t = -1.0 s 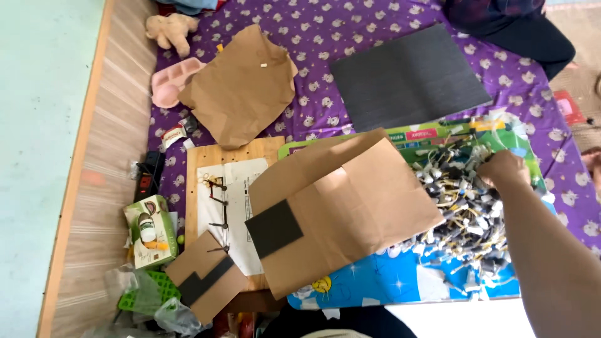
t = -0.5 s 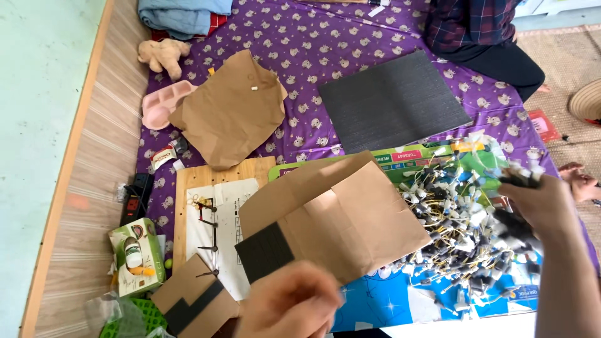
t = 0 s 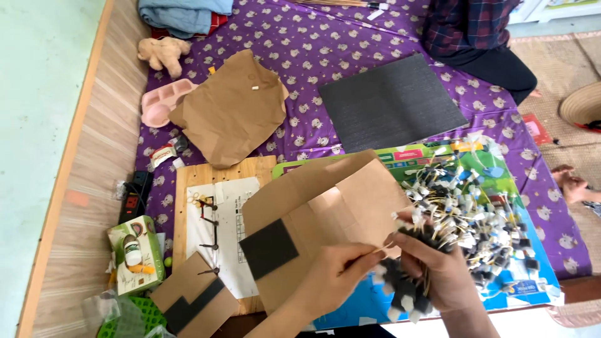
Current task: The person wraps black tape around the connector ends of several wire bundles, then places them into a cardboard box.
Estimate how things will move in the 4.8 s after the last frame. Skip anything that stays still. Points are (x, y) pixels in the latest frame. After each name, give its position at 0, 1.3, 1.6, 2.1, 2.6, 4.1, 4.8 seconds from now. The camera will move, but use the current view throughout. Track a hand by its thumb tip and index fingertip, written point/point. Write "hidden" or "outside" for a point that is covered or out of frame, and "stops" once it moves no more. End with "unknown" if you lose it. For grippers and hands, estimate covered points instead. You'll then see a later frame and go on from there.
bundle of wires with white connectors: (418, 263) (352, 286) (350, 288) (345, 270) (344, 269) (346, 266) (356, 258)
black foam tape strip: hidden hidden hidden (282, 216) (298, 234) (303, 275) (313, 243)
left hand: (380, 255)/(385, 264) (282, 240)/(277, 229) (289, 248)/(288, 236) (271, 216)/(276, 216) (308, 238)/(311, 229) (315, 238)/(297, 232) (313, 264)/(314, 258)
right hand: (401, 234)/(400, 217) (333, 271)/(327, 253) (333, 276)/(327, 252) (328, 272)/(318, 234) (327, 273)/(312, 239) (323, 258)/(331, 253) (338, 241)/(338, 235)

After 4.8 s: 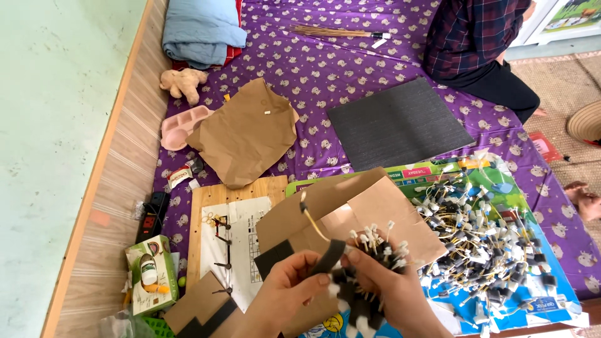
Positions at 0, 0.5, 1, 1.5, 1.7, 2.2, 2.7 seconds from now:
bundle of wires with white connectors: (369, 272) (378, 296) (372, 290) (371, 279) (371, 281) (368, 288) (363, 297)
black foam tape strip: (328, 258) (324, 294) (326, 284) (332, 256) (330, 255) (330, 264) (321, 275)
left hand: (328, 278)/(329, 273) (312, 260)/(325, 254) (320, 264)/(324, 223) (338, 294)/(342, 278) (337, 285)/(343, 275) (331, 285)/(329, 251) (314, 255)/(318, 249)
right hand: (351, 255)/(351, 250) (351, 303)/(350, 286) (342, 293)/(346, 277) (348, 252)/(351, 246) (348, 253)/(347, 250) (346, 271)/(352, 257) (334, 290)/(343, 278)

